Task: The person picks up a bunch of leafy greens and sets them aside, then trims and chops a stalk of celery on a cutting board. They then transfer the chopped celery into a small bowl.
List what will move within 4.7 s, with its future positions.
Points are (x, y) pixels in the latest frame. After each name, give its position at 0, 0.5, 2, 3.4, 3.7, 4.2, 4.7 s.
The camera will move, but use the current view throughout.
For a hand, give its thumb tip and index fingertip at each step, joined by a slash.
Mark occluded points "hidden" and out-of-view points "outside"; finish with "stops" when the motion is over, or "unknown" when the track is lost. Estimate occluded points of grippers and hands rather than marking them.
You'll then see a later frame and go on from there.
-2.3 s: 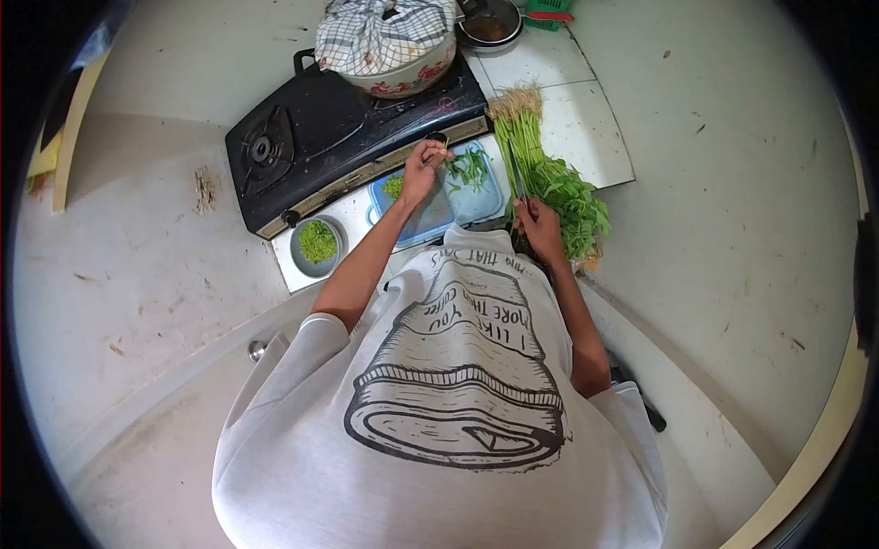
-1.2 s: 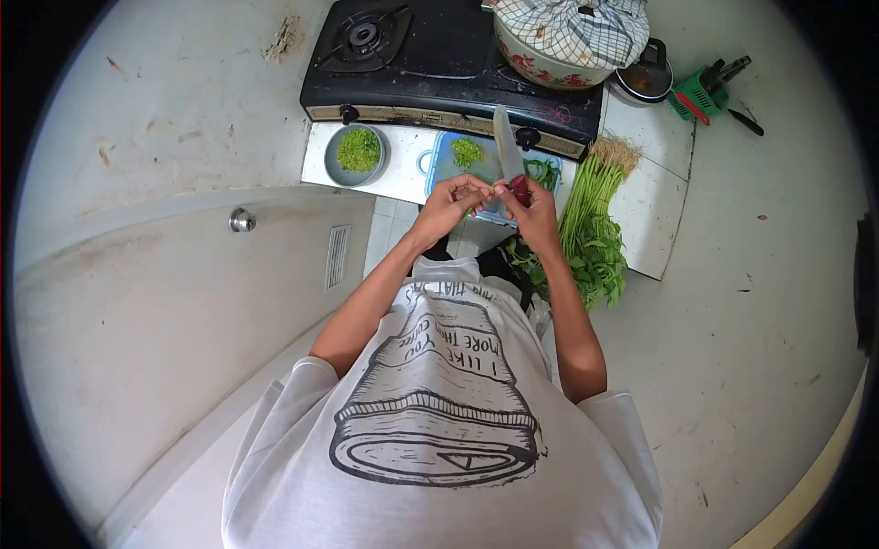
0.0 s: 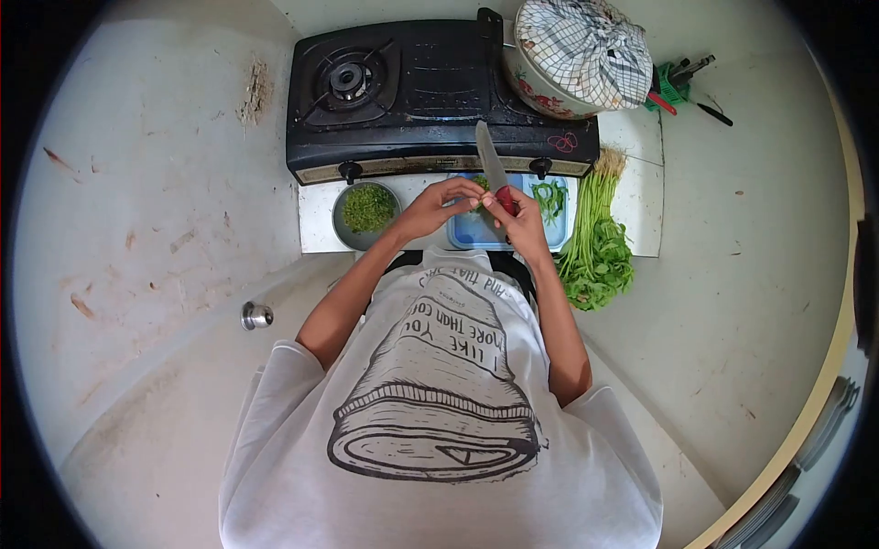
kitchen knife with red handle: (493, 167) (502, 182) (485, 229) (479, 221) (476, 226) stops
thin celery stalk: (481, 203) (502, 217) (467, 215) stops
left hand: (475, 201)/(483, 194) (497, 222)/(499, 225) (461, 226)/(468, 214) (464, 223)/(465, 218) stops
right hand: (485, 200)/(486, 203) (508, 215)/(509, 214) (496, 248)/(508, 246) (488, 243)/(498, 244) (483, 243)/(494, 241) stops

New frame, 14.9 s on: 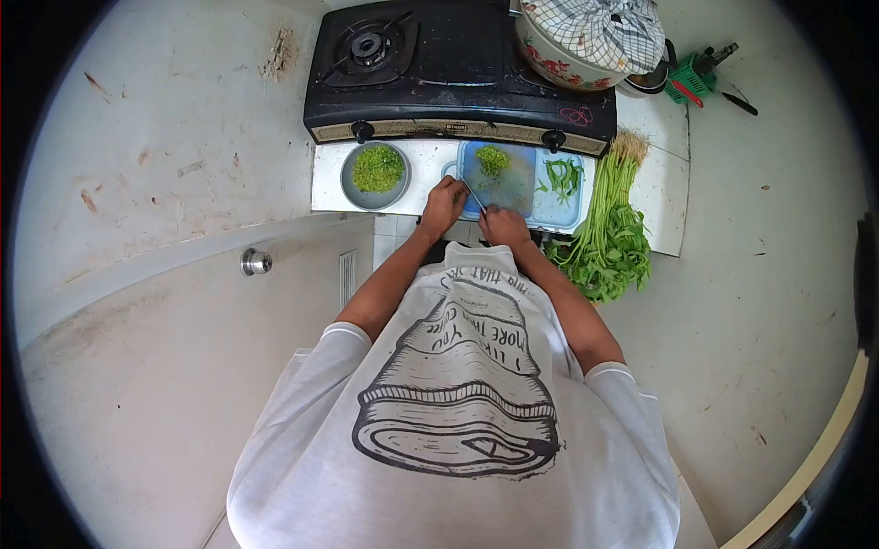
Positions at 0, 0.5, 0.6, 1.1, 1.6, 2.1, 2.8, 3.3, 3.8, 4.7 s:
kitchen knife with red handle: (475, 198) (493, 191) (491, 189) (480, 193) (483, 188) (478, 193) stops

